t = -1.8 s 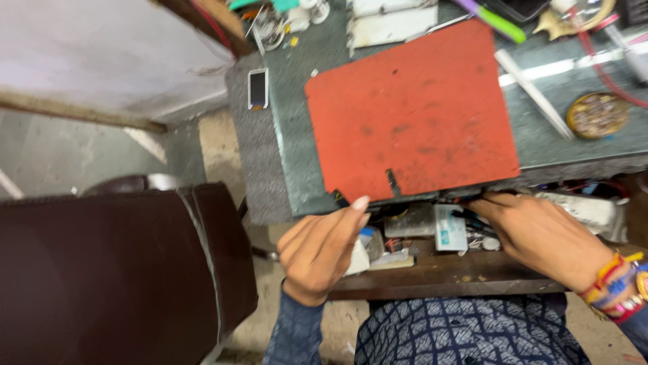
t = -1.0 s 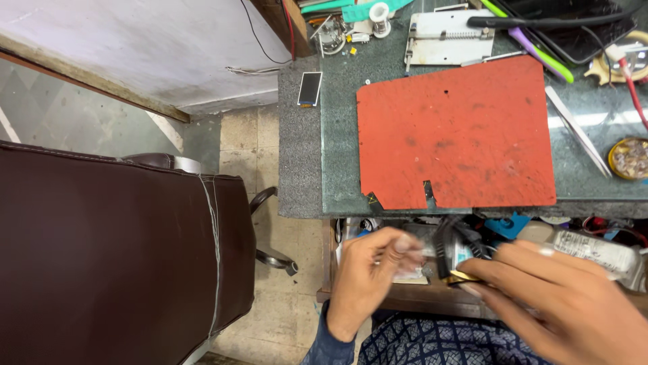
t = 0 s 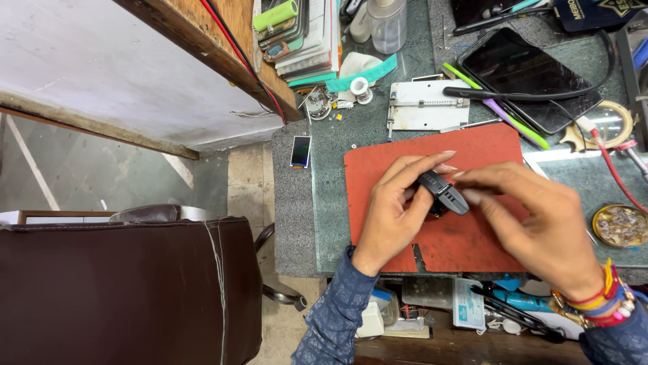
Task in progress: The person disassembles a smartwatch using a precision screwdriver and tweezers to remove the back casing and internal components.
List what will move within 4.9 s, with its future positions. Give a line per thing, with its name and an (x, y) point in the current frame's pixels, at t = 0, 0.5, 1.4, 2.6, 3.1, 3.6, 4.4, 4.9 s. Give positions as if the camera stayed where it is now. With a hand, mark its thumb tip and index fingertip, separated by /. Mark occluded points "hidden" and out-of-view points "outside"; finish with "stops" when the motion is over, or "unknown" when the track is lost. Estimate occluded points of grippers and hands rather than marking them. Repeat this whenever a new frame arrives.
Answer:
black smartwatch with gold case: (440, 196) (441, 206) (455, 203) (425, 203) (437, 203) (433, 207) (426, 211) (425, 211)
silver precision screwdriver with pink cap: (638, 160) (638, 160) (638, 160) (638, 160) (638, 160) (638, 160) (455, 195) (444, 197)
left hand: (428, 187)/(447, 153) (442, 224)/(445, 169) (431, 206)/(446, 169) (375, 178)/(396, 172) (410, 197)/(401, 170) (455, 224)/(441, 180) (445, 229)/(431, 197) (441, 228)/(429, 196)
right hand: (476, 198)/(462, 177) (465, 196)/(456, 180) (444, 213)/(456, 184) (441, 224)/(448, 187) (607, 162)/(604, 143) (625, 183)/(639, 167) (471, 194)/(467, 164) (453, 202)/(442, 175)

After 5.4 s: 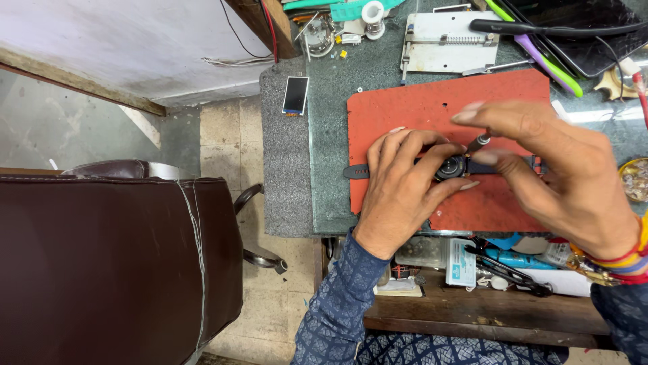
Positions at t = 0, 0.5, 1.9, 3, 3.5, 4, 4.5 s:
black smartwatch with gold case: (452, 166) (453, 166) (456, 165) (485, 159) (471, 163) (460, 154) (460, 152)
silver precision screwdriver with pink cap: (479, 143) (488, 152) (514, 136) (520, 136) (591, 141) (520, 155) (513, 154)
left hand: (468, 184)/(456, 149) (474, 187)/(459, 150) (478, 187)/(466, 144) (489, 149)/(480, 140) (469, 186)/(477, 141) (463, 176)/(459, 133) (463, 176)/(460, 132)
right hand: (499, 150)/(481, 121) (509, 142)/(476, 117) (526, 144)/(535, 89) (496, 181)/(505, 149) (562, 156)/(574, 113) (521, 157)/(542, 123) (509, 160)/(521, 124)

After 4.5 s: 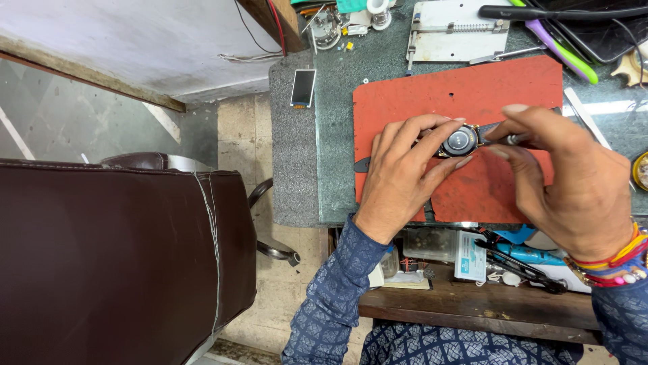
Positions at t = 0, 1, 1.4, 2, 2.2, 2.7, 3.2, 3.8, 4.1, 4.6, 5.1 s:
black smartwatch with gold case: (460, 140) (460, 141) (450, 146) (449, 147) (450, 147) (462, 141) (440, 148) (436, 150) (436, 154) (431, 160) (434, 159)
silver precision screwdriver with pink cap: (510, 140) (493, 131) (488, 128) (476, 138) (478, 139) hidden hidden hidden hidden hidden hidden
left hand: (463, 164)/(460, 120) (464, 164)/(460, 121) (453, 166)/(456, 127) (461, 166)/(458, 122) (463, 166)/(461, 123) (467, 166)/(465, 122) (448, 168)/(445, 126) (447, 167)/(443, 129) (444, 168)/(442, 132) (443, 168)/(439, 135) (447, 169)/(442, 144)
right hand: (507, 146)/(516, 108) (535, 145)/(528, 124) (529, 159)/(472, 132) (529, 152)/(477, 127) (530, 155)/(466, 130) (532, 149)/(500, 130) (508, 165)/(454, 139) (500, 163)/(448, 137) (494, 149)/(486, 126) (472, 159)/(458, 128) (485, 162)/(449, 138)

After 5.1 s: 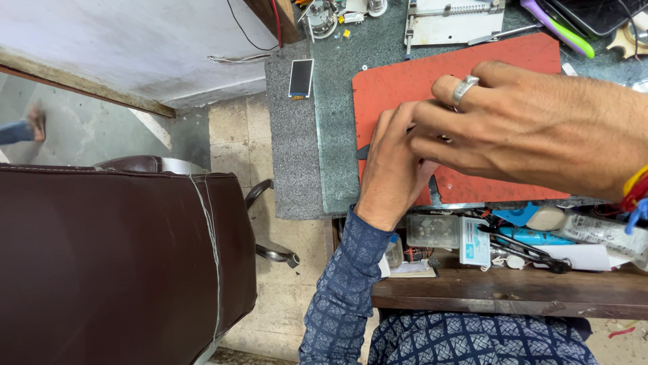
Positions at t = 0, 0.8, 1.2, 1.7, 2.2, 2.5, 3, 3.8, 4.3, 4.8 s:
black smartwatch with gold case: (430, 144) (441, 132) (441, 132) (436, 133) (431, 140) (429, 140) (434, 136) (458, 123) (470, 115) (468, 117)
silver precision screwdriver with pink cap: hidden hidden hidden hidden hidden hidden hidden hidden (645, 108) (592, 98)
metal tweezers: (570, 70) (570, 70) (570, 70) (570, 70) (570, 70) (570, 70) (570, 70) (570, 70) (570, 70) (593, 103)
left hand: (443, 153)/(437, 128) (458, 146)/(438, 116) (457, 145)/(434, 117) (448, 149)/(433, 114) (444, 143)/(432, 122) (445, 144)/(431, 112) (451, 143)/(435, 116) (457, 141)/(443, 108) (470, 141)/(456, 96) (463, 145)/(451, 101)
right hand: (481, 141)/(444, 121) (500, 121)/(459, 103) (485, 117)/(451, 101) (478, 110)/(472, 86) (470, 114)/(433, 95) (471, 111)/(417, 91) (476, 113)/(428, 93) (510, 115)/(482, 94) (604, 114)/(623, 116) (601, 135)/(612, 120)

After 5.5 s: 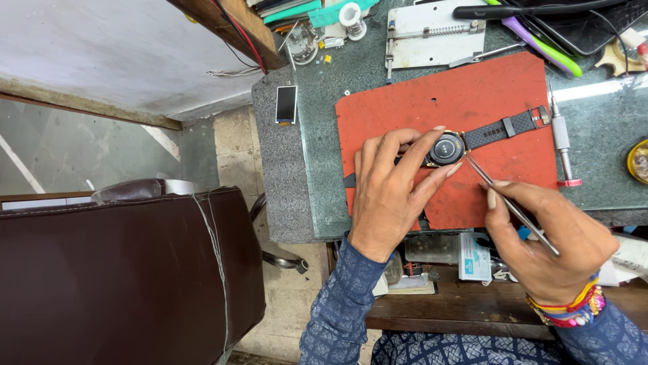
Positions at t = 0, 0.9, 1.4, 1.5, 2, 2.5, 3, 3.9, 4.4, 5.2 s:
metal tweezers: (512, 207) (503, 206) (499, 197) (502, 193) (495, 152) (470, 127) (519, 162) (499, 171) (496, 164) (498, 165)
right hand: (494, 193)/(507, 183) (487, 192)/(498, 182) (488, 188)/(497, 181) (491, 187)/(498, 178) (483, 148)/(489, 135) (455, 124)/(462, 113) (497, 152)/(507, 143) (483, 163)/(487, 151) (489, 163)/(491, 150) (487, 162)/(492, 147)

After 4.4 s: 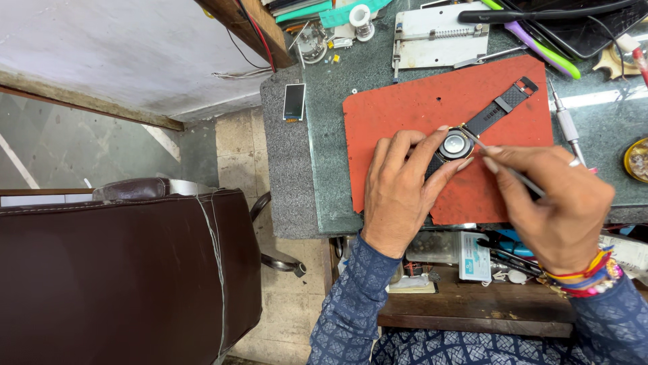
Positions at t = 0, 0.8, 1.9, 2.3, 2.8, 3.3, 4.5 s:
metal tweezers: (505, 164) (508, 165) (489, 123) (530, 158) (489, 189) (476, 190) (482, 128)
left hand: (462, 166)/(445, 131) (461, 168)/(445, 132) (462, 170)/(444, 134) (455, 173)/(441, 133) stops
right hand: (498, 164)/(501, 151) (497, 162)/(503, 147) (477, 118)/(479, 107) (499, 150)/(506, 135) (476, 182)/(480, 169) (466, 184)/(473, 175) (471, 120)/(478, 112)

